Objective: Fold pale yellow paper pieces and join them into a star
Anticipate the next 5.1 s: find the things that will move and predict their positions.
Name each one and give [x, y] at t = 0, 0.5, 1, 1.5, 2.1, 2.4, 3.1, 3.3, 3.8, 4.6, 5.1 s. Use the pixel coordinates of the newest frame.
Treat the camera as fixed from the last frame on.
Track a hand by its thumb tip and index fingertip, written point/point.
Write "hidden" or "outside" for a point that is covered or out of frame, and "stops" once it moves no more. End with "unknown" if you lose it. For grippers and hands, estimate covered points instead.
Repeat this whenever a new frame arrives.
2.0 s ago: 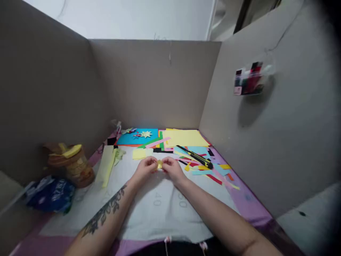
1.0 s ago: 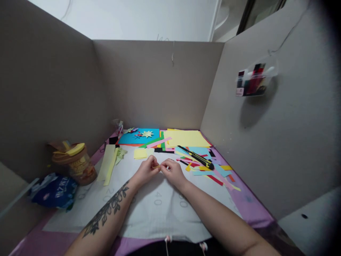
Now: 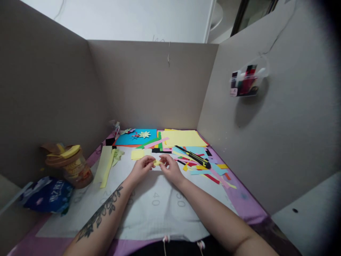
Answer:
small folded pale yellow paper piece: [157, 163] [159, 164] [160, 169] [159, 164] [160, 168] [160, 169] [161, 171] [161, 170] [160, 168] [158, 166] [158, 165]
left hand: [154, 163]/[156, 161] [156, 166]/[157, 162] [158, 167]/[158, 170] [156, 165]/[155, 166] [158, 167]/[160, 168] [158, 169]/[159, 170] [159, 169]/[160, 172] [158, 167]/[159, 170] [159, 166]/[160, 166] [158, 173]/[160, 163] [154, 161]/[154, 166]
right hand: [163, 164]/[160, 157] [166, 164]/[160, 158] [161, 164]/[161, 166] [162, 161]/[163, 162] [162, 166]/[161, 167] [162, 167]/[161, 169] [163, 168]/[162, 170] [164, 167]/[162, 168] [162, 166]/[161, 169] [164, 165]/[165, 163] [162, 165]/[164, 162]

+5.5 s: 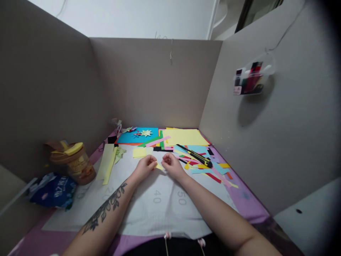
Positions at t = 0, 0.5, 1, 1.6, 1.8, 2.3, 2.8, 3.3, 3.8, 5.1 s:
small folded pale yellow paper piece: [159, 166] [158, 167] [158, 167] [157, 158] [158, 160] [157, 159] [157, 159] [157, 159] [157, 159] hidden
pale yellow paper square: [139, 152] [139, 152] [139, 152] [139, 152] [139, 152] [139, 152] [139, 152] [142, 152] [142, 151] [154, 155]
left hand: [156, 163]/[156, 163] [155, 165]/[154, 159] [160, 168]/[157, 162] [143, 163]/[145, 159] [141, 162]/[144, 159] [141, 156]/[141, 157] [143, 156]/[143, 156] [145, 157]/[142, 157] [142, 154]/[141, 156] [153, 158]/[154, 154]
right hand: [163, 163]/[164, 160] [162, 166]/[163, 161] [161, 167]/[162, 162] [162, 156]/[159, 156] [160, 157]/[159, 159] [154, 164]/[157, 159] [155, 163]/[156, 155] [156, 162]/[154, 155] [156, 162]/[154, 155] [159, 157]/[160, 160]

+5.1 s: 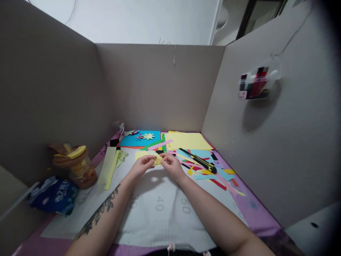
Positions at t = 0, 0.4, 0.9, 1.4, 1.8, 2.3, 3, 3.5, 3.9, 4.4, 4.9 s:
left hand: [156, 163]/[157, 159] [157, 164]/[158, 162] [158, 162]/[157, 163] [157, 162]/[153, 165] [159, 165]/[156, 163] [156, 161]/[154, 162] [157, 161]/[152, 165] [157, 161]/[151, 165] [156, 161]/[151, 165] [157, 161]/[150, 160] [156, 161]/[151, 159]
right hand: [161, 161]/[163, 165] [160, 162]/[161, 163] [162, 160]/[164, 163] [161, 160]/[165, 164] [161, 160]/[162, 161] [161, 160]/[165, 164] [162, 159]/[165, 162] [162, 160]/[165, 163] [161, 160]/[166, 162] [162, 160]/[167, 158] [160, 161]/[164, 154]

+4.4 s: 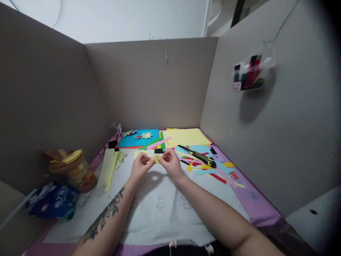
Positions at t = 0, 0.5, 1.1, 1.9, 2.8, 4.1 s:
left hand: [155, 160]/[148, 160] [154, 160]/[149, 159] [154, 161]/[150, 157] [155, 163]/[155, 163] [157, 161]/[156, 162] [155, 163]/[155, 166]

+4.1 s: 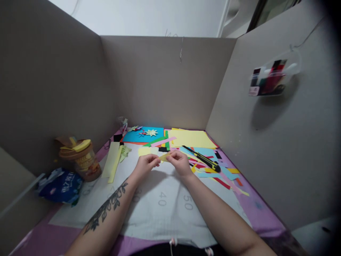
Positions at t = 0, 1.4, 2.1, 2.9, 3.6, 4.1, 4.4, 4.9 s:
left hand: [160, 160]/[160, 163] [161, 160]/[160, 163] [163, 161]/[161, 164] [159, 158]/[158, 163] [161, 161]/[159, 166] [157, 157]/[156, 161] [152, 158]/[158, 155] [162, 162]/[160, 165]
right hand: [167, 157]/[170, 160] [168, 154]/[171, 156] [165, 157]/[171, 156] [174, 150]/[180, 150] [163, 163]/[164, 151] [170, 155]/[173, 147] [171, 153]/[173, 148] [167, 159]/[168, 151]

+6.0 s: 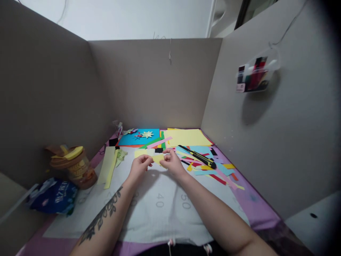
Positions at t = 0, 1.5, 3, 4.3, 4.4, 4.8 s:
pale yellow paper square: [157, 159] [157, 159] [159, 165] [157, 168] stops
right hand: [161, 162]/[164, 154] [161, 160]/[159, 160] [160, 162]/[161, 162] [161, 165]/[160, 165] [161, 166]/[160, 166] [162, 169]/[157, 172]

